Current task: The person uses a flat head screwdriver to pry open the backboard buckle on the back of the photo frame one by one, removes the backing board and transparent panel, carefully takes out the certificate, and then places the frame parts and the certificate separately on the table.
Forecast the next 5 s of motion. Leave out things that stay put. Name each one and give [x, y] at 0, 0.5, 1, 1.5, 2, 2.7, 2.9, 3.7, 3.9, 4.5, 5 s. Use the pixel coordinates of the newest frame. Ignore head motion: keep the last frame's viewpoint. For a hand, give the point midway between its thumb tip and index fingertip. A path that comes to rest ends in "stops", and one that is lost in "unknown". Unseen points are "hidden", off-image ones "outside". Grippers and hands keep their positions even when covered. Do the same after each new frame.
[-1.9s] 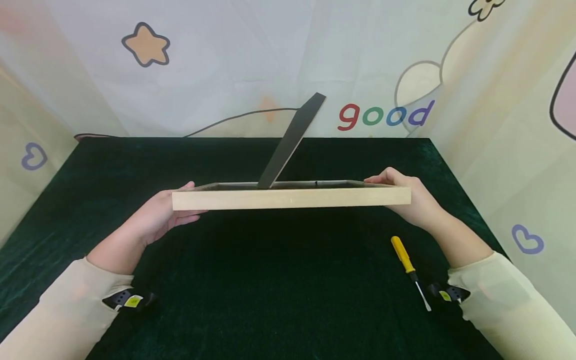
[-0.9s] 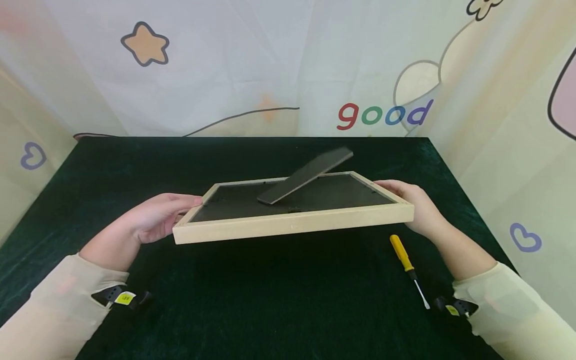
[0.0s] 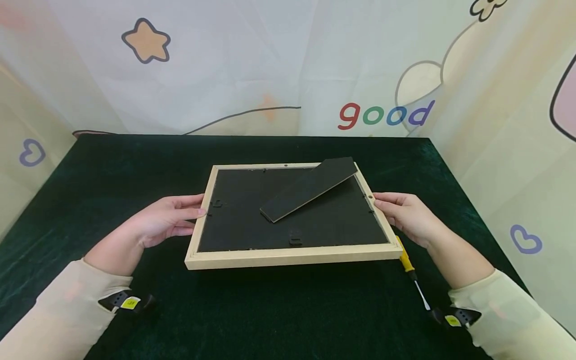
wooden photo frame with certificate: [291, 211] [290, 219] [290, 223] [289, 226] stops
yellow-handled flat head screwdriver: [409, 269] [409, 269] [409, 269] [409, 269] [409, 269] [409, 269] [409, 269] [411, 243] [396, 222] [362, 208] [339, 207]
left hand: [215, 203] [221, 211] [226, 215] [225, 218] [226, 219] [221, 235] [224, 237] unknown
right hand: [371, 197] [366, 205] [364, 210] [362, 213] [361, 216] [380, 220] [387, 225] [400, 217] [399, 201] [376, 195] [353, 197]

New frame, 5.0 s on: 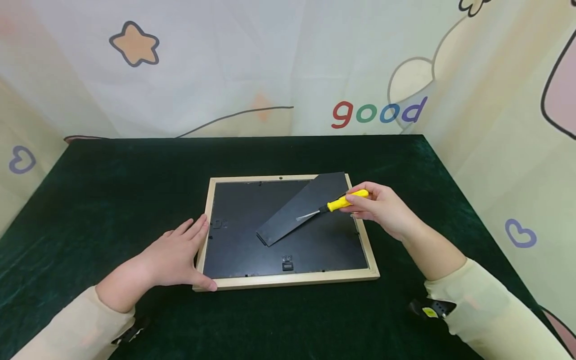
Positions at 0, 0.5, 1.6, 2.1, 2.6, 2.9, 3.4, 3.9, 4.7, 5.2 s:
yellow-handled flat head screwdriver: [332, 206] [317, 213] [285, 226] [268, 229] [253, 231] [244, 232] [240, 231] [232, 225] [238, 224] [229, 222]
right hand: [347, 196] [330, 203] [297, 222] [280, 226] [265, 230] [257, 230] [252, 229] [241, 222] [257, 217] [239, 216]

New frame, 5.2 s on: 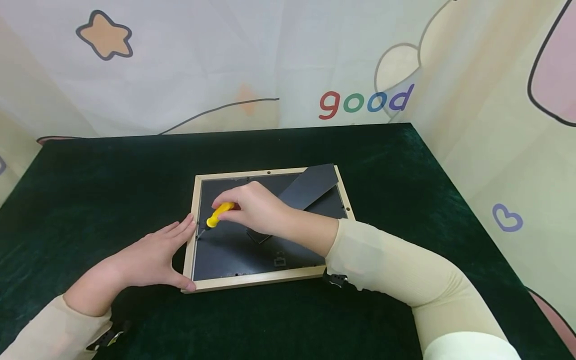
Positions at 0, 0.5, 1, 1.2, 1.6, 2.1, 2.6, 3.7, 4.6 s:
yellow-handled flat head screwdriver: [213, 221] [199, 221] [190, 220] [192, 219] [208, 220] [191, 218] [214, 206] [213, 210] [183, 206]
right hand: [225, 214] [205, 219] [195, 217] [198, 217] [220, 215] [198, 215] [222, 201] [225, 207] [189, 207]

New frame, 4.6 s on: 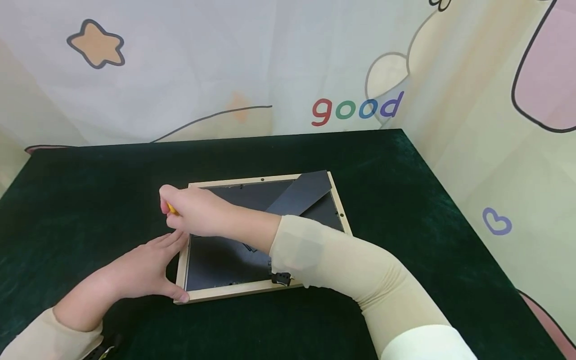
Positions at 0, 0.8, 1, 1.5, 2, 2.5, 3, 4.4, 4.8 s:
yellow-handled flat head screwdriver: [175, 213] [233, 192] [241, 201] [242, 214] [236, 231] [232, 236] [226, 244] [234, 246] [227, 253]
right hand: [181, 214] [243, 184] [249, 184] [248, 193] [239, 209] [235, 216] [229, 226] [237, 232] [229, 241]

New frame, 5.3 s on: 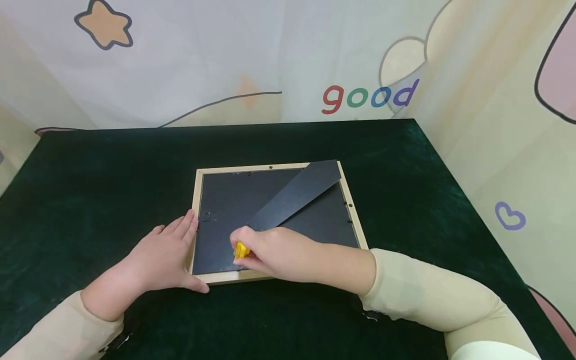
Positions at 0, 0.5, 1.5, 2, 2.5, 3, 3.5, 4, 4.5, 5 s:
yellow-handled flat head screwdriver: [240, 252] [266, 228] [318, 220] [317, 223] [320, 229] [324, 239] [326, 246] [342, 199] [335, 199] [320, 207]
right hand: [245, 248] [273, 213] [316, 200] [313, 206] [317, 217] [324, 231] [325, 239] [342, 190] [326, 201] [317, 210]

